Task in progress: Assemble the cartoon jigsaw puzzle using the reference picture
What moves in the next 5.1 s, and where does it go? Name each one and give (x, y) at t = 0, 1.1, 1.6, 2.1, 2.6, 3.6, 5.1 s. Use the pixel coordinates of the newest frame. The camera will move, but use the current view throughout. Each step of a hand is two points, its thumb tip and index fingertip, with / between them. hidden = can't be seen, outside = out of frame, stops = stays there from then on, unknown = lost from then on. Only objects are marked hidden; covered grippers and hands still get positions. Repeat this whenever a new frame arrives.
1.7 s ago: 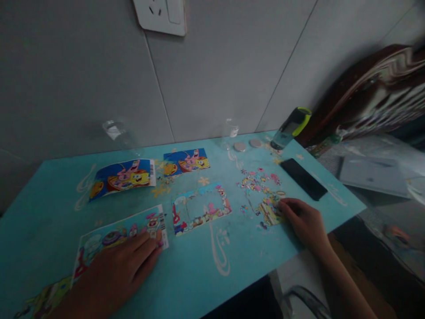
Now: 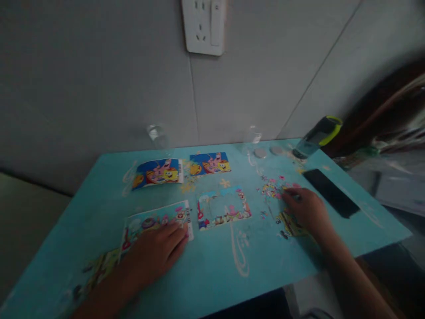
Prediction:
small light-blue jigsaw piece: (282, 191) (205, 201) stops
right hand: (283, 194)/(285, 192) (209, 200)/(207, 201) (210, 203)/(204, 203) (214, 206)/(201, 205) (215, 204)/(203, 202) (251, 248)/(242, 240) (253, 251)/(245, 240)

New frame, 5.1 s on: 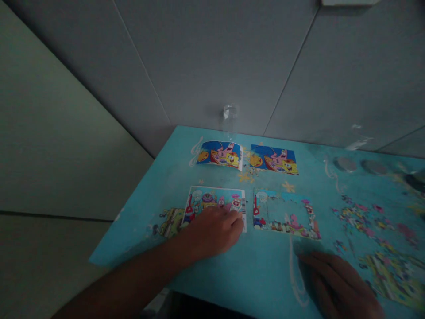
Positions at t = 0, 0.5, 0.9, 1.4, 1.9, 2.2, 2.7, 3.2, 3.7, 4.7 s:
left hand: (238, 229)/(238, 226) (245, 242)/(237, 238) (245, 241)/(237, 235) (238, 237)/(239, 234) (235, 238)/(237, 227) (236, 238)/(237, 227) (234, 237)/(237, 226) (236, 236)/(238, 227) stops

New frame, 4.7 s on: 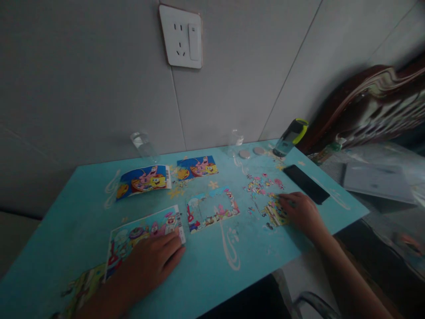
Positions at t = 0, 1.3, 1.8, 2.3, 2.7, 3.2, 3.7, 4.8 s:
small teal patterned jigsaw piece: (277, 198) (202, 204) (190, 230) (191, 231) (190, 230) (191, 233) (192, 235) (207, 198)
left hand: (181, 250)/(183, 244) (182, 240)/(180, 240) (188, 239)/(186, 235) (189, 240)/(190, 230) (186, 238)/(190, 225) (193, 244)/(188, 238) (195, 249)/(187, 243) (197, 229)/(194, 233)
right hand: (282, 200)/(280, 197) (203, 204)/(204, 199) (192, 231)/(191, 226) (194, 233)/(190, 229) (195, 232)/(192, 228) (196, 234)/(194, 231) (196, 236)/(193, 235) (207, 196)/(206, 192)

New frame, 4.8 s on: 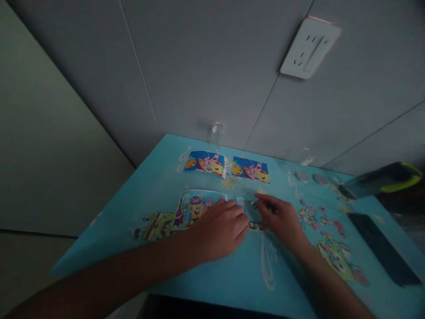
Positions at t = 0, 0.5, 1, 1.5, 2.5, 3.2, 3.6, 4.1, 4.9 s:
small teal patterned jigsaw piece: (255, 203) (246, 204) (246, 205) (244, 206) (244, 207) stops
left hand: (245, 228)/(239, 229) (236, 217)/(242, 210) (235, 217)/(242, 210) (235, 216)/(243, 210) (235, 217)/(242, 210) (234, 217)/(242, 210) (235, 217)/(242, 210) (232, 216)/(241, 210) (222, 219)/(233, 209)
right hand: (257, 202)/(254, 197) (250, 203)/(246, 202) (252, 204)/(247, 204) (249, 211)/(243, 208) (247, 210)/(247, 209) (248, 210)/(247, 209) (248, 211)/(247, 209) (248, 212)/(246, 210) (364, 273)/(359, 271)

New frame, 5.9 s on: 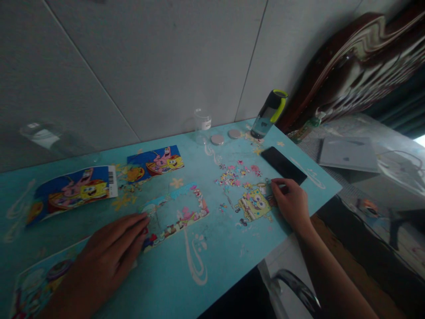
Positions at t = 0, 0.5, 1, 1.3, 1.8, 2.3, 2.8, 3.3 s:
right hand: (272, 183)/(272, 183) (273, 184)/(272, 183) (274, 184)/(272, 184) (273, 184)/(272, 184) (273, 185)/(272, 183) (273, 185)/(271, 184) (272, 184)/(271, 184) (249, 176)/(247, 171)

